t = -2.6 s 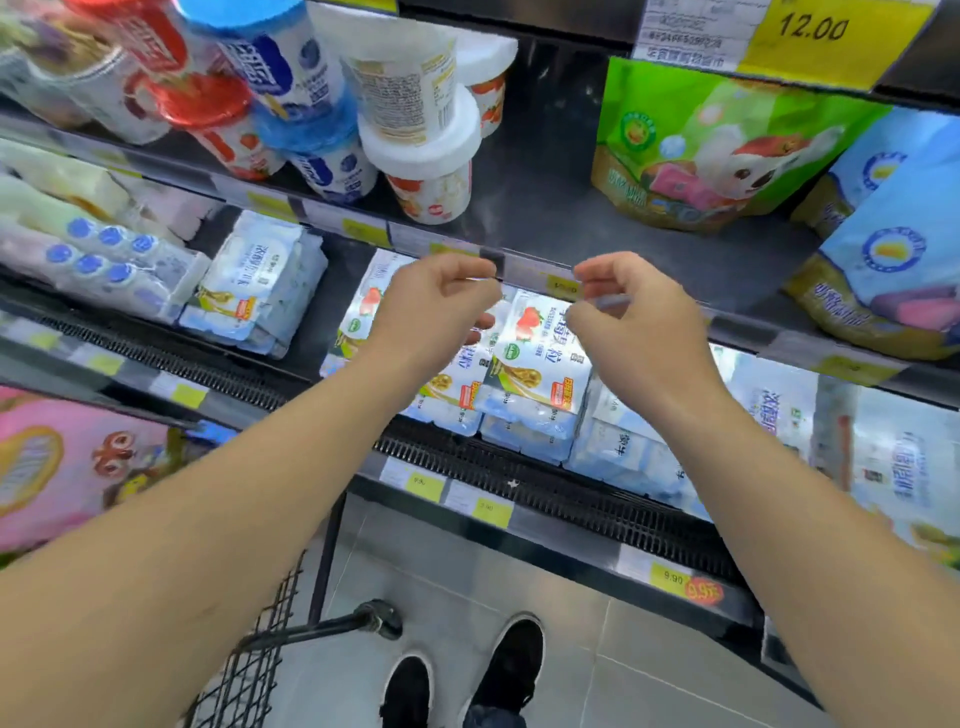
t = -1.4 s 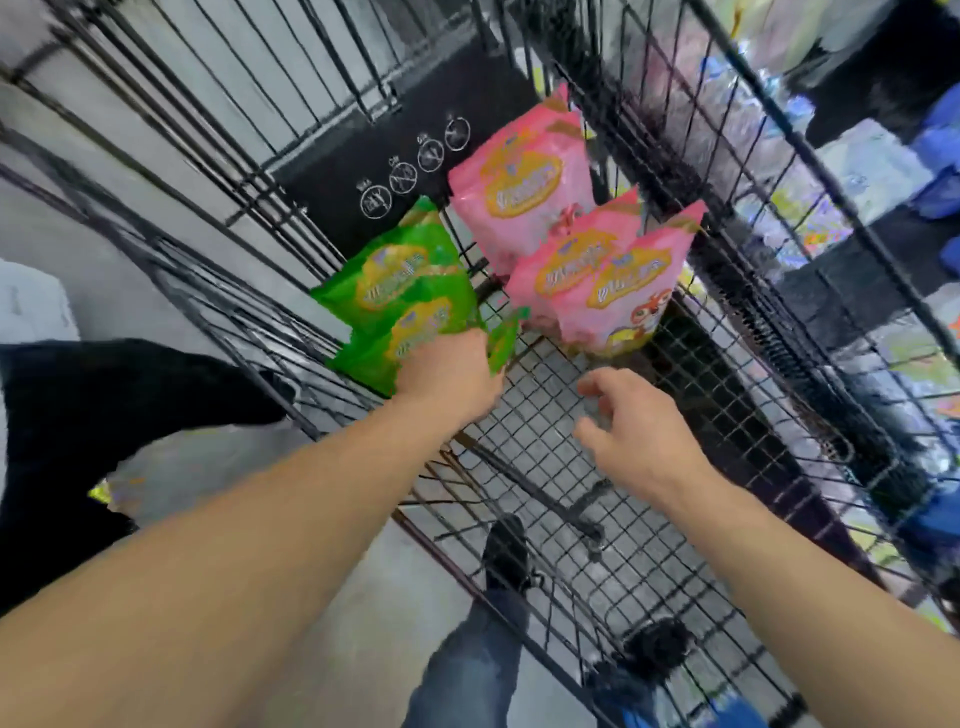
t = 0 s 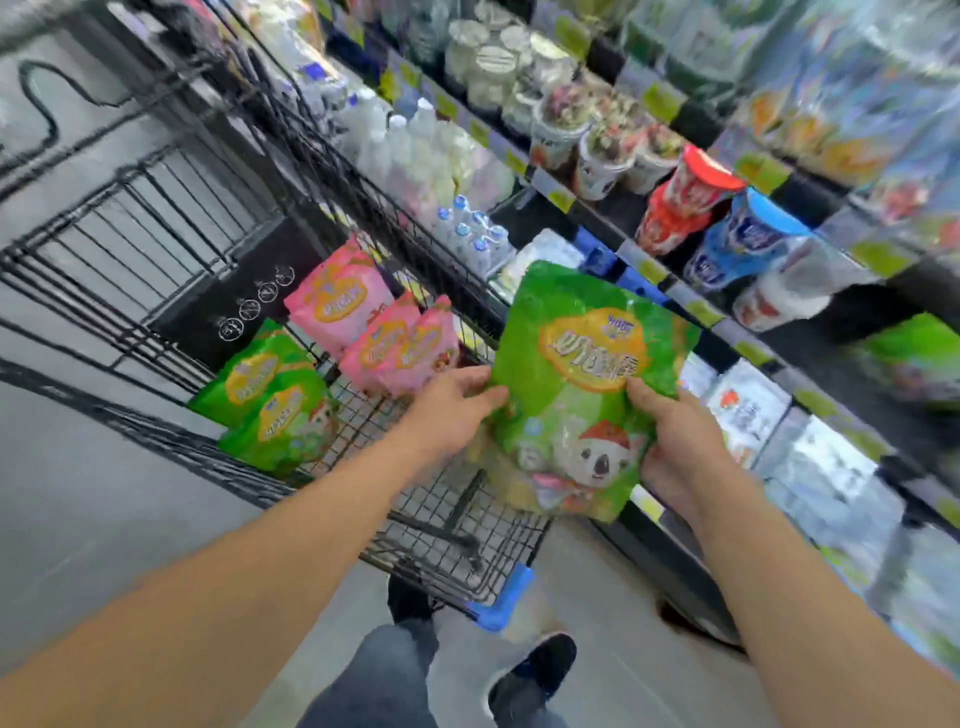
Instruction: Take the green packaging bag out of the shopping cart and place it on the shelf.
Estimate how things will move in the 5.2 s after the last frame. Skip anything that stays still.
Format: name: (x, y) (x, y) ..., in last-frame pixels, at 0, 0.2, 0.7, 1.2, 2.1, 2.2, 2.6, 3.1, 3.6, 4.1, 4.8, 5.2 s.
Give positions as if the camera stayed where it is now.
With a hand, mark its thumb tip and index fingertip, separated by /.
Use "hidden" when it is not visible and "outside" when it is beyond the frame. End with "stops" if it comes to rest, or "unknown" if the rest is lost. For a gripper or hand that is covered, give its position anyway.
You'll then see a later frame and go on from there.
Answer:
green koala snack bag: (582, 393) (680, 432) outside outside (932, 398) (935, 396) (923, 393) (949, 392) stops
left hand: (499, 395)/(514, 393) (581, 417)/(604, 423) (914, 506)/(915, 524) (898, 481)/(890, 495) (873, 354)/(889, 360) (871, 353)/(890, 363) (862, 376)/(869, 372) (875, 385)/(878, 373) (867, 515)/(829, 464) (764, 589)/(734, 514) (401, 494)/(377, 440) (281, 404)/(264, 373)
right hand: (619, 385)/(613, 374) (734, 419)/(724, 404) outside/(952, 586) outside outside/(953, 433) outside/(950, 431) (899, 432)/(927, 422) (914, 432)/(932, 424) (914, 558)/(929, 518) (839, 617)/(840, 549) (475, 489)/(482, 430) (339, 417)/(352, 376)

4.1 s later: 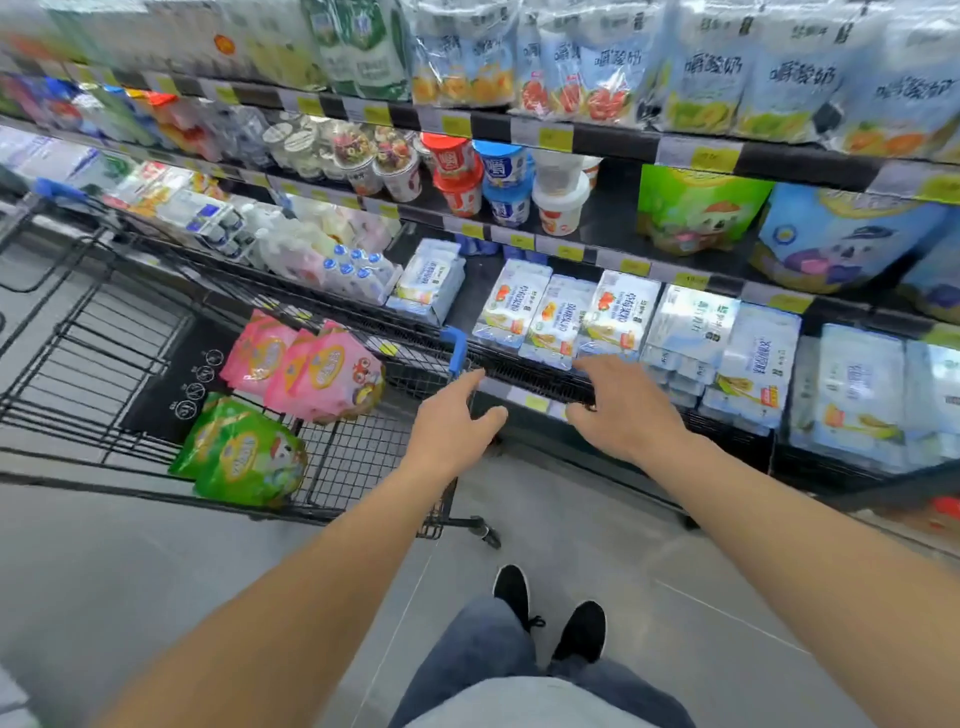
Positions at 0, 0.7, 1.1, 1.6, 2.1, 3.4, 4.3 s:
green koala snack bag: (252, 461) (252, 461) (252, 461) (254, 442) (268, 423) (479, 383) (646, 337)
left hand: (503, 404)/(483, 364) (267, 452)/(251, 426) (197, 434)/(189, 421) (232, 447)/(224, 455) (224, 438)/(223, 439) (396, 405)/(401, 415) (573, 336)/(575, 353)
right hand: (570, 401)/(574, 356) (312, 427)/(318, 388) (234, 426)/(244, 396) (249, 428)/(265, 405) (269, 425)/(288, 386) (542, 405)/(539, 394) (706, 361)/(697, 373)

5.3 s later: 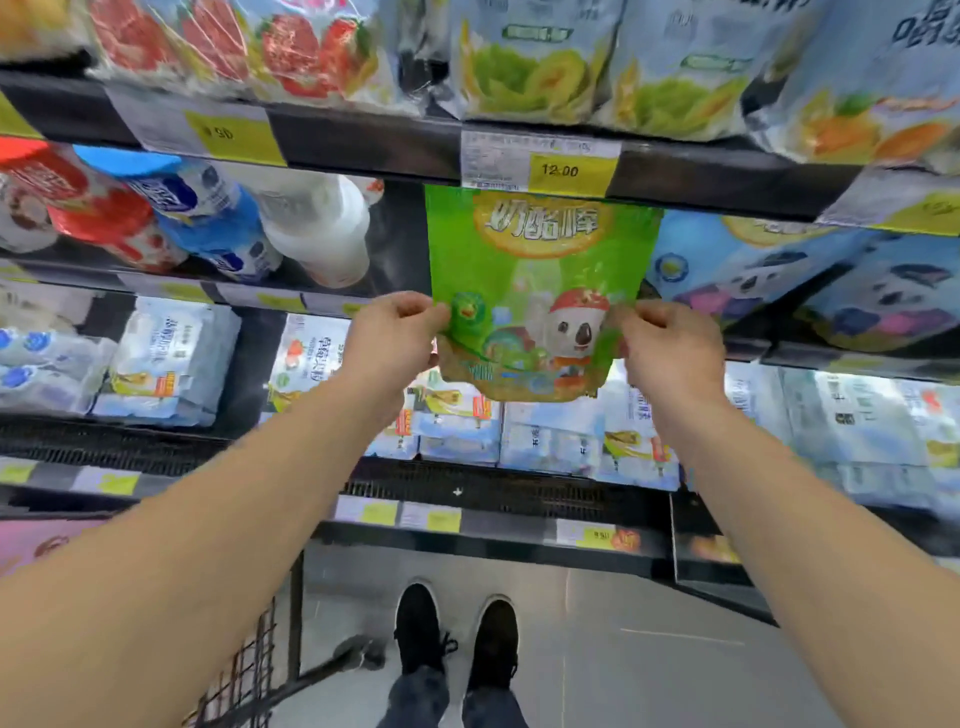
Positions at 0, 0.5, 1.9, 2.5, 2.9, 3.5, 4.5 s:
green koala snack bag: (535, 293) (543, 259) (554, 216) stops
green koala snack bag: outside outside outside outside outside outside (156, 703)
left hand: (445, 308)/(447, 321) (460, 304)/(453, 286) (147, 523)/(143, 484) outside outside outside outside
right hand: (610, 303)/(605, 338) (588, 303)/(606, 280) (213, 484)/(201, 457) outside outside outside outside/(228, 690)

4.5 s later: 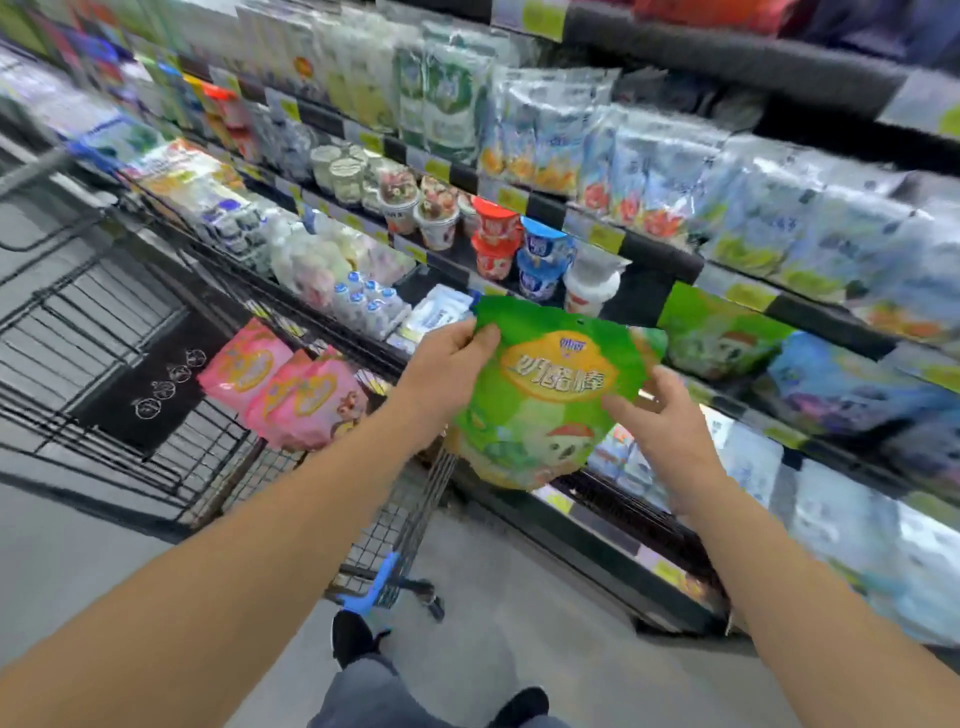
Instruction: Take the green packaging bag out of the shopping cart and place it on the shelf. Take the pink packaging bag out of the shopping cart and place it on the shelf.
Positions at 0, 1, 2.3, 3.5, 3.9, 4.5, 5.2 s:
green koala snack bag: (549, 393) (693, 394) (703, 340) (713, 327) stops
left hand: (492, 336)/(511, 351) (625, 390)/(614, 403) (656, 348)/(656, 332) (665, 353)/(651, 347) (647, 384)/(629, 358) (517, 474)/(488, 431) (235, 463)/(223, 437)
right hand: (602, 397)/(611, 372) (730, 436)/(720, 443) (726, 369)/(730, 359) (705, 375)/(721, 374) (682, 418)/(703, 394) (566, 491)/(576, 434) (286, 455)/(297, 416)

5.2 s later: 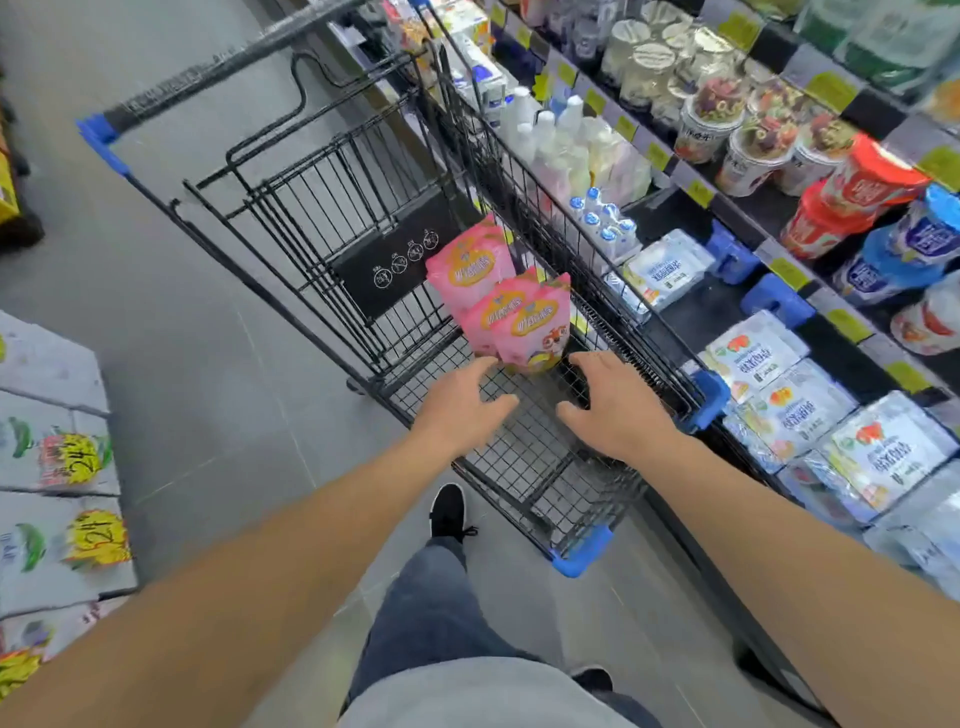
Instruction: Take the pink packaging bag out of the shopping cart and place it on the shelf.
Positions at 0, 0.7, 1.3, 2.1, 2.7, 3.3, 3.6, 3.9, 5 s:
pink squirrel snack bag: (534, 323) (530, 335) (506, 363) (644, 487) outside outside outside outside outside
left hand: (515, 396)/(497, 357) (454, 308)/(449, 291) (482, 342)/(487, 318) (572, 453)/(580, 479) (951, 716)/(941, 724) outside outside outside outside
right hand: (560, 404)/(572, 362) (521, 322)/(514, 308) (518, 330)/(503, 332) (690, 572)/(685, 533) outside outside outside outside outside

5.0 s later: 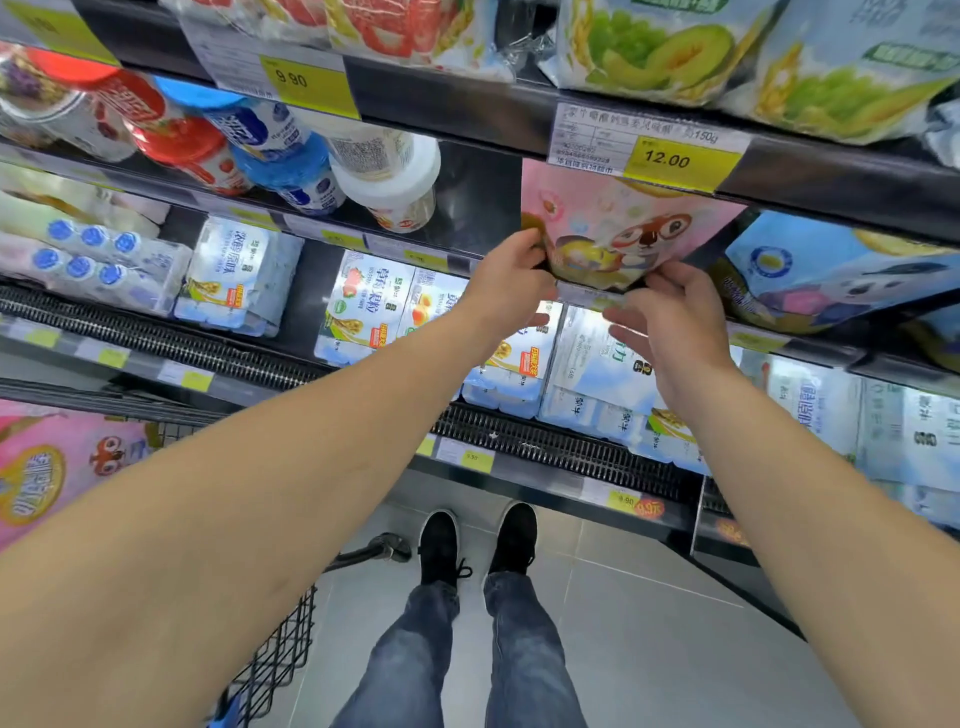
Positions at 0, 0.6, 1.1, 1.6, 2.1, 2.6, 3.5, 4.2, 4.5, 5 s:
pink squirrel snack bag: (60, 468) (60, 468) (60, 468) (60, 468) (60, 468) (60, 468) (41, 516) outside (81, 723) outside
left hand: (551, 287)/(566, 245) (534, 290)/(560, 249) (482, 386)/(478, 330) (205, 682)/(199, 563) outside outside outside outside outside outside
right hand: (623, 299)/(640, 267) (621, 294)/(627, 265) (549, 401)/(584, 345) (334, 692)/(350, 567) outside outside outside outside outside outside

